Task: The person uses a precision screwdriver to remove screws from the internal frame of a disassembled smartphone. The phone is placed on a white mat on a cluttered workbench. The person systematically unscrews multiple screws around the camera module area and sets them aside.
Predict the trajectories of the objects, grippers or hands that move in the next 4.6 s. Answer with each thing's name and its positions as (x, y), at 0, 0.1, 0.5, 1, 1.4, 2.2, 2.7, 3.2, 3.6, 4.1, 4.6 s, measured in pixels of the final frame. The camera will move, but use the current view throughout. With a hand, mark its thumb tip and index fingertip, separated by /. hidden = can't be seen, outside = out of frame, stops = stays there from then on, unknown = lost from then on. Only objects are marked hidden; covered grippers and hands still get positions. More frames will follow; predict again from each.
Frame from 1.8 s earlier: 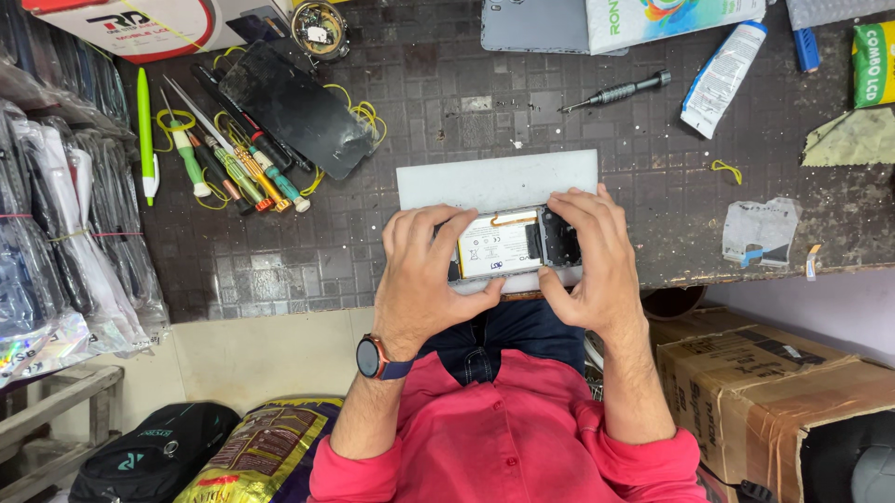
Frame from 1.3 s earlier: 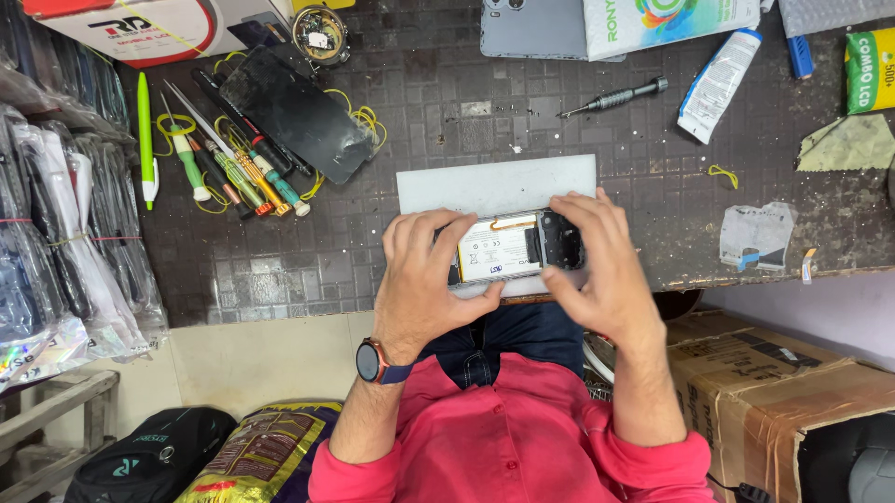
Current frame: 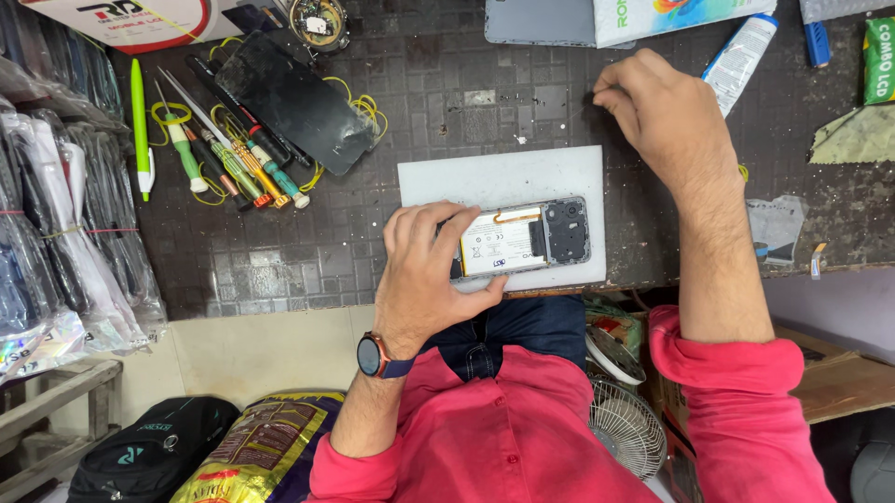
gray metal precision screwdriver: hidden hidden hidden (680, 143) (682, 156) (703, 205) (727, 93) (661, 48) (658, 101) (547, 161) (571, 152)
left hand: (500, 278)/(475, 212) (499, 277)/(474, 211) (498, 277)/(473, 211) (497, 276)/(473, 210) (500, 276)/(475, 209) (498, 274)/(473, 207) (499, 273)/(474, 206) (498, 271)/(473, 204) (496, 276)/(466, 203) (493, 215)/(476, 172) (506, 202)/(489, 157)
right hand: (594, 95)/(610, 90) (596, 96)/(609, 92) (617, 91)/(624, 83) (738, 114)/(732, 112) (704, 151)/(725, 150) (691, 214)/(719, 191) (687, 100)/(711, 83) (636, 57)/(655, 35) (638, 103)/(652, 83) (540, 167)/(547, 145) (564, 147)/(568, 142)

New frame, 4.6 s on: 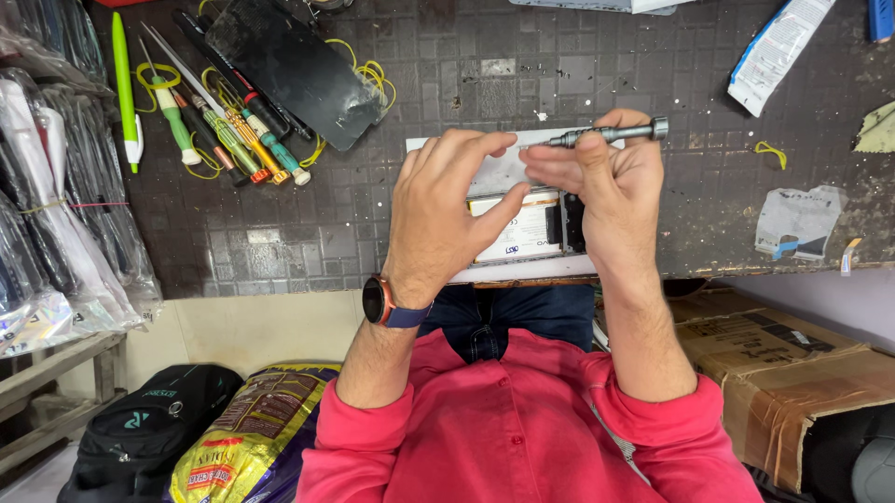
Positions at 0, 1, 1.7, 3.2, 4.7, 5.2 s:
gray metal precision screwdriver: (598, 136) (630, 204) (636, 211) (667, 197) (614, 219) (650, 193)
left hand: (523, 188)/(508, 139) (542, 238)/(530, 204) (541, 236)/(534, 224) (475, 200)/(465, 170) stops
right hand: (591, 129)/(594, 123) (616, 209)/(624, 189) (631, 218)/(633, 195) (642, 193)/(755, 190) (591, 219)/(654, 206) (619, 190)/(711, 165)

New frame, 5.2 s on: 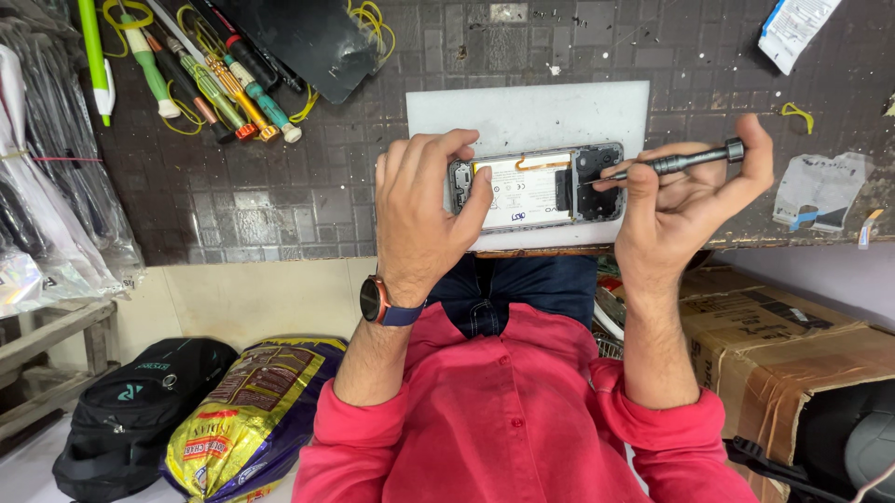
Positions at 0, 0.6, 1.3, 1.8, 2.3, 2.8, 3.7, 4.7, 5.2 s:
gray metal precision screwdriver: (671, 163) (661, 177) (604, 190) (615, 178) (614, 184) (608, 189) (607, 191) (605, 192) (630, 184)
left hand: (483, 173)/(473, 136) (483, 172)/(473, 135) (483, 172)/(473, 135) (505, 184)/(477, 139) (504, 185)/(477, 144) (504, 184)/(476, 142) (493, 169)/(482, 140) (503, 141)/(475, 135) (505, 122)/(511, 124)
right hand: (637, 160)/(741, 133) (626, 169)/(730, 154) (572, 199)/(630, 175) (642, 221)/(641, 150) (635, 208)/(648, 152) (599, 192)/(637, 175) (594, 193)/(633, 173) (577, 190)/(627, 177) (638, 216)/(668, 159)

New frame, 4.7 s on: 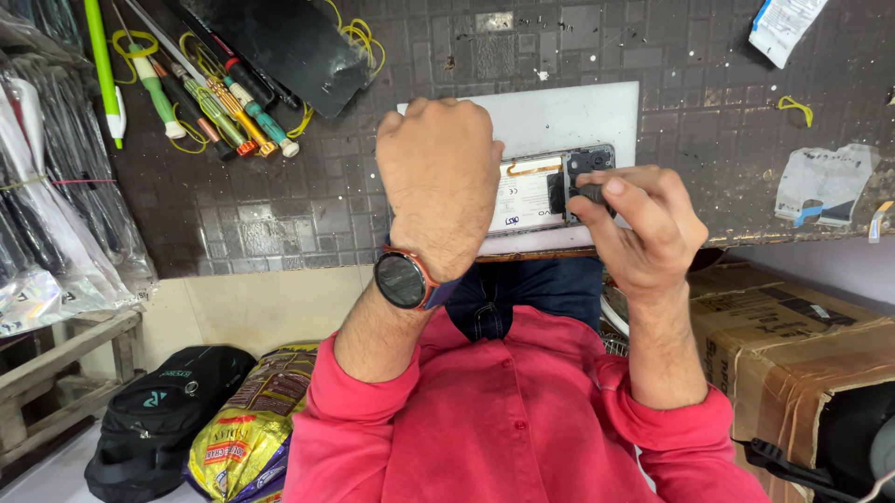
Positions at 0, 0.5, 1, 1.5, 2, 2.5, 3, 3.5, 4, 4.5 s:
gray metal precision screwdriver: (594, 193) (617, 184) (618, 186) (617, 190) (714, 201) (685, 239) (642, 237) (639, 244) (638, 250) (722, 214)
left hand: (494, 146)/(466, 141) (495, 127)/(501, 129) (501, 118)/(504, 115) (512, 106)/(496, 126) (508, 194)/(506, 197) (514, 220)/(545, 238) (519, 227)/(550, 245) (522, 228)/(536, 260) (528, 227)/(542, 254) (494, 204)/(504, 197)
right hand: (568, 192)/(613, 178) (627, 215)/(653, 158) (607, 185)/(658, 164) (598, 187)/(658, 174) (676, 198)/(822, 202) (649, 251)/(820, 241) (613, 244)/(749, 221) (608, 250)/(744, 234) (598, 252)/(739, 246) (682, 220)/(842, 223)

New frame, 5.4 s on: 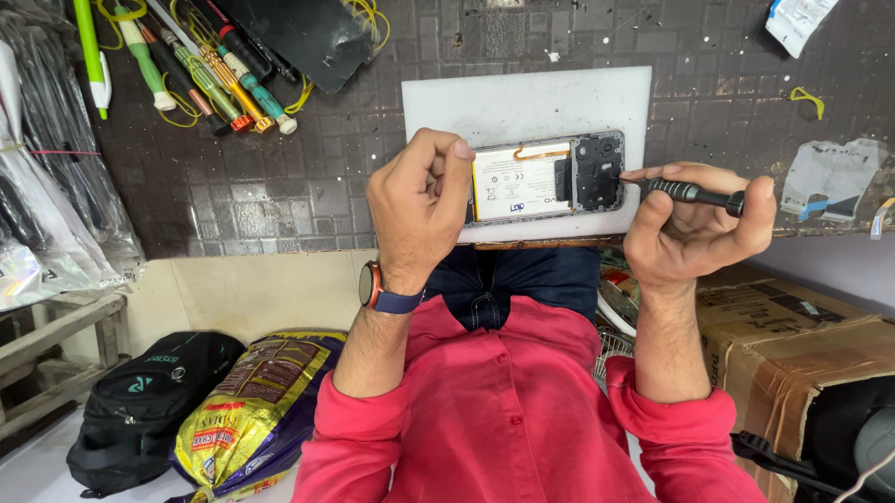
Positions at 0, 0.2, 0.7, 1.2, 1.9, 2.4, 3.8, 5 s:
gray metal precision screwdriver: (685, 191) (683, 189) (684, 190) (666, 178) (664, 177) (662, 181) (652, 190) (761, 68)
right hand: (660, 190)/(772, 190) (659, 186)/(770, 185) (662, 185)/(769, 183) (669, 217)/(712, 161) (708, 249)/(699, 150) (686, 236)/(702, 162) (624, 183)/(684, 176) (715, 69)/(872, 54)

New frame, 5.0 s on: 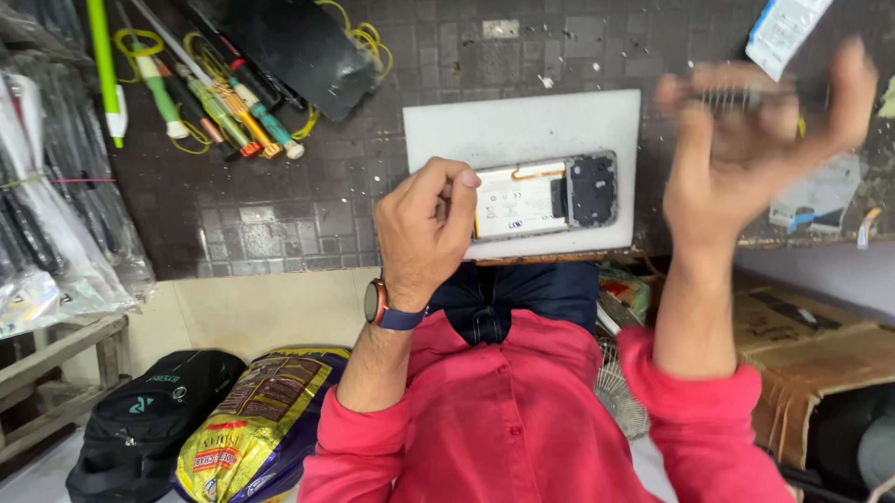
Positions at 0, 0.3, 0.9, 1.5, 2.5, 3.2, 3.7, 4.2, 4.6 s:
gray metal precision screwdriver: (734, 99) (742, 84) (753, 62) (762, 43) (692, 146) (692, 148) stops
right hand: (694, 98)/(830, 88) outside (686, 11)/outside (740, 67)/(863, 36) (658, 152)/(765, 118) (659, 153)/(767, 123) (662, 160)/(769, 133) (657, 166)/(770, 140) (664, 168)/(774, 140)

